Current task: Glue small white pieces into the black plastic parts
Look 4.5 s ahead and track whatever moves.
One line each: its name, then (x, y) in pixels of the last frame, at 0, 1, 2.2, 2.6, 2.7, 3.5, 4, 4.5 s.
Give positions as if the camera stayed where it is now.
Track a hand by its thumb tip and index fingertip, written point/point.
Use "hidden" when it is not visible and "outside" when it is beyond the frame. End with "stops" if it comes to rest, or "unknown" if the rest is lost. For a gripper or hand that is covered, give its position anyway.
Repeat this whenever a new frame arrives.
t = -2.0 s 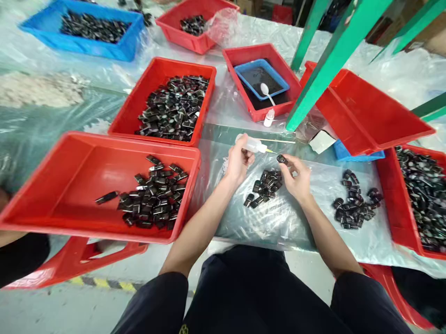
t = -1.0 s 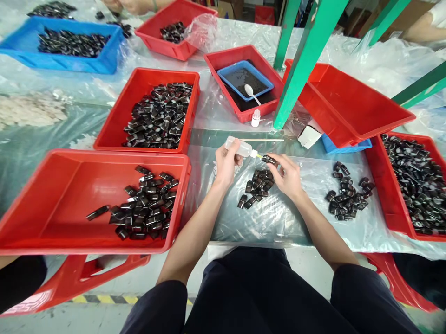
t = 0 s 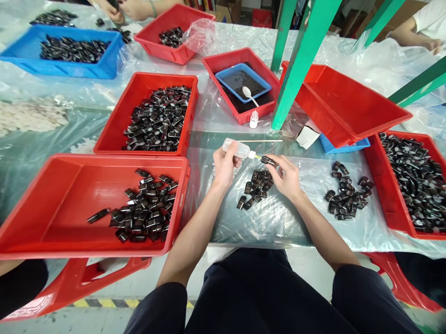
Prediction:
clear glue bottle with yellow nozzle: (240, 149) (241, 150) (234, 146) stops
small black plastic parts: (270, 161) (268, 163) (269, 162) (270, 170) (270, 172) (265, 172) stops
left hand: (239, 135)/(237, 153) (240, 137)/(239, 154) (229, 130)/(231, 151) (225, 126)/(229, 150) stops
right hand: (265, 164)/(261, 157) (273, 159)/(272, 174) (270, 160)/(265, 164) (265, 172)/(263, 171) (265, 173)/(264, 174) (281, 170)/(281, 171) (351, 174)/(348, 163) (336, 172)/(332, 165)

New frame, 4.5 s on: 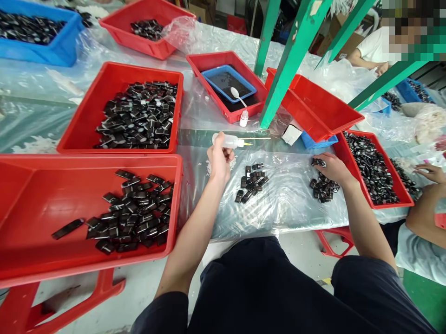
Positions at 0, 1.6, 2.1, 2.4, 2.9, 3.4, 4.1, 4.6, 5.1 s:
handful of black plastic parts: (319, 162) (313, 158) (294, 181) (293, 183) (282, 163) (291, 154) (287, 155) stops
right hand: (314, 165)/(311, 159) (305, 160)/(308, 156) (287, 184)/(290, 181) (290, 184)/(285, 179) (280, 159)/(279, 160) (280, 148)/(286, 157) (289, 148)/(286, 155) (284, 151)/(289, 161) (278, 156)/(290, 164)

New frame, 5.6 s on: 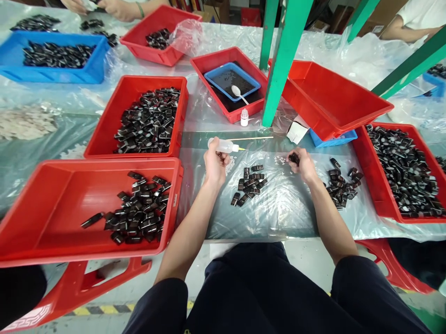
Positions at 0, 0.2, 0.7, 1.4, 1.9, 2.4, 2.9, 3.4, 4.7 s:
clear glue bottle with yellow nozzle: (224, 146) (225, 146) (225, 147) (231, 147) (229, 146) (231, 149) (234, 151) stops
handful of black plastic parts: (294, 159) (286, 158) (281, 155) (280, 156) (275, 159) (270, 164) (270, 167) stops
left hand: (217, 131)/(219, 146) (218, 131)/(220, 147) (217, 132)/(224, 148) (221, 131)/(227, 148) (221, 129)/(225, 148) (226, 131)/(231, 150) (227, 134)/(233, 150) (228, 136)/(230, 151) (235, 137)/(233, 155)
right hand: (292, 143)/(290, 158) (289, 151)/(284, 153) (277, 155)/(277, 151) (270, 159)/(272, 157) (267, 160)/(269, 164) (263, 163)/(260, 168) (262, 166)/(260, 172) (261, 168)/(260, 175) (264, 167)/(260, 173)

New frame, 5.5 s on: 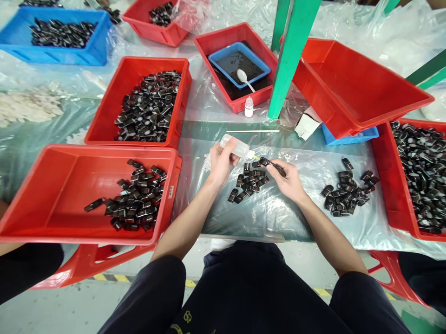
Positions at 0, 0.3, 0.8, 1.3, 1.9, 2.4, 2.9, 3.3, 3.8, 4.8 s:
left hand: (238, 133)/(236, 152) (239, 132)/(235, 152) (237, 132)/(234, 152) (241, 135)/(241, 150) (239, 134)/(241, 147) (237, 134)/(240, 147) (238, 132)/(237, 148) (238, 135)/(239, 149) (238, 133)/(237, 149) (226, 124)/(229, 145)
right hand: (266, 165)/(260, 171) (266, 165)/(260, 171) (264, 164)/(261, 168) (276, 154)/(273, 169) (268, 161)/(266, 154) (267, 162)/(267, 156) (268, 162)/(268, 156) (268, 162)/(268, 156) (267, 162)/(268, 156) (261, 169)/(261, 162)

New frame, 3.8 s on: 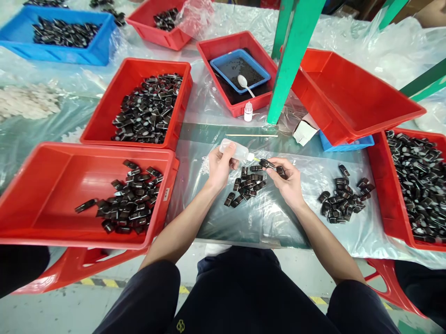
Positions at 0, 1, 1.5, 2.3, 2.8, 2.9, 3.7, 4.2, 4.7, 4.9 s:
handful of black plastic parts: (273, 167) (269, 175) (273, 164) (265, 164) stops
left hand: (237, 138)/(235, 153) (225, 128)/(227, 149) (226, 129)/(227, 149) (235, 133)/(231, 155) (237, 137)/(233, 155) (238, 139)/(235, 155) (239, 140)/(235, 156) (239, 139)/(237, 156) (238, 139)/(239, 152) (238, 138)/(239, 152)
right hand: (265, 167)/(266, 161) (258, 174)/(258, 166) (269, 168)/(270, 151) (264, 168)/(263, 163) (266, 167)/(261, 162) (265, 167)/(261, 162) (266, 167)/(262, 163) (267, 167)/(261, 162) (267, 166)/(265, 157) (268, 166)/(265, 160)

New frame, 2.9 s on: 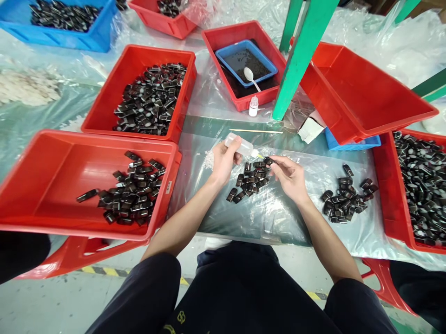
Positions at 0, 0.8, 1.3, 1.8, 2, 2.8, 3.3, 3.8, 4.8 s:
clear glue bottle with yellow nozzle: (242, 146) (243, 148) (244, 147) (243, 146) (243, 147) (243, 148) (243, 147) (233, 143) (230, 140)
handful of black plastic parts: (269, 161) (271, 162) (271, 162) (272, 160) (273, 160) (274, 161) (272, 161) (272, 162) (268, 175)
left hand: (244, 134)/(240, 150) (245, 134)/(240, 151) (245, 134)/(242, 151) (244, 133)/(244, 147) (244, 133)/(243, 148) (245, 134)/(242, 148) (244, 135)/(241, 149) (227, 124)/(228, 142) (222, 122)/(227, 141)
right hand: (270, 164)/(265, 158) (271, 164)/(266, 159) (272, 163)/(265, 158) (272, 162)/(270, 153) (273, 162)/(269, 157) (271, 163)/(270, 159) (270, 164)/(269, 158) (268, 165)/(267, 161) (260, 173)/(256, 169)

